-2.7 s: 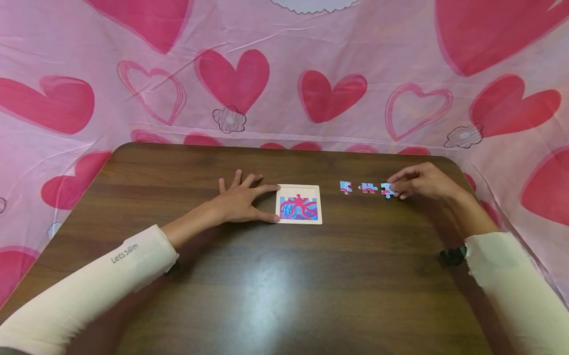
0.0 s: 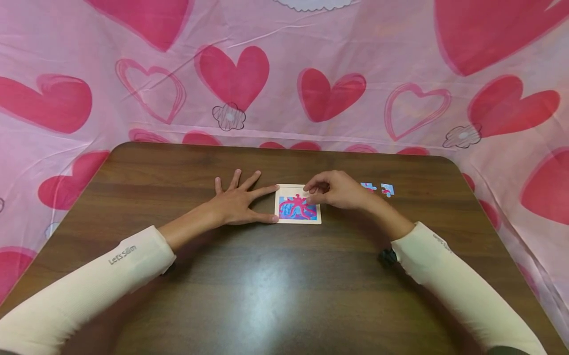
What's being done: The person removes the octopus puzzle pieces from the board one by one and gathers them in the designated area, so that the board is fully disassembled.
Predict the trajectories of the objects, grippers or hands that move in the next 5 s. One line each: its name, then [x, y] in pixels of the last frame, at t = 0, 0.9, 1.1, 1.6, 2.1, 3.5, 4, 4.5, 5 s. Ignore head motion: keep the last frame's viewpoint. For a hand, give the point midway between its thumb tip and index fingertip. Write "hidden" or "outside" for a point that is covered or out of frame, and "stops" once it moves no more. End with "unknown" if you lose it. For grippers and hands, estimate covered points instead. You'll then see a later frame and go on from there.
right hand: [306, 198] [288, 205] stops

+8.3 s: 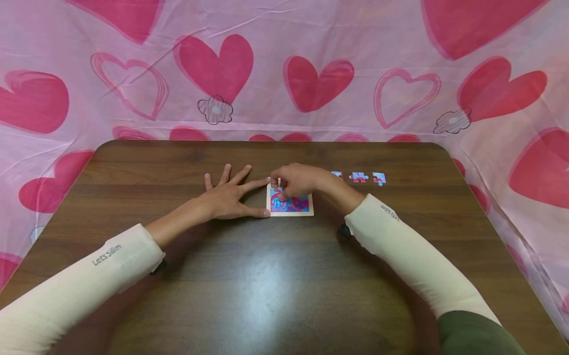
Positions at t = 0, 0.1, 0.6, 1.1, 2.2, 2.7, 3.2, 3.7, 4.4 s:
blue edge puzzle piece with pink tentacle: [276, 193] [277, 193] [278, 193] [279, 192] [310, 196] [327, 199] [342, 195] stops
right hand: [278, 196] [278, 195] [279, 196] [279, 195] [313, 196] [332, 197] [348, 194] stops

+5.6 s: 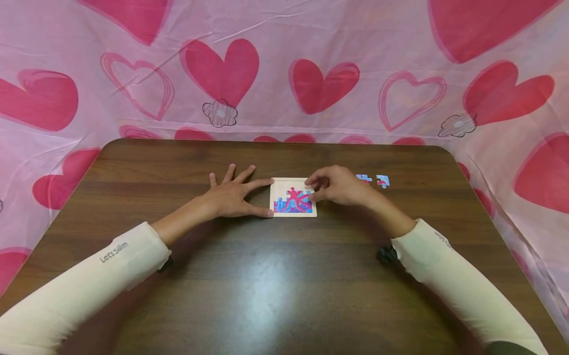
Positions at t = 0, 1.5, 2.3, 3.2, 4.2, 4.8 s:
pink octopus center puzzle piece: [293, 195] [295, 193] [292, 194] [303, 197] [340, 195] [362, 196]
right hand: [307, 194] [293, 196] [292, 191] [306, 190] [342, 190] [365, 190]

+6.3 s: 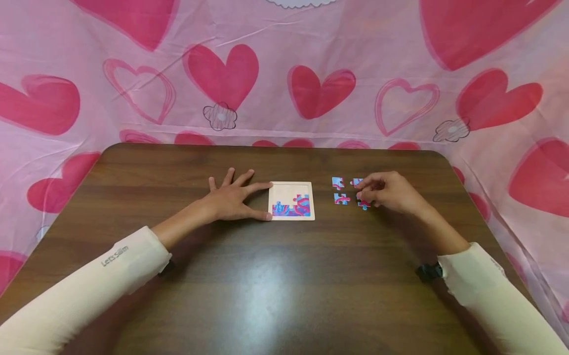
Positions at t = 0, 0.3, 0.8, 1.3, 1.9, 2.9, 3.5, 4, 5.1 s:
right hand: [358, 194] [340, 194] [315, 197] [307, 199] [298, 204] stops

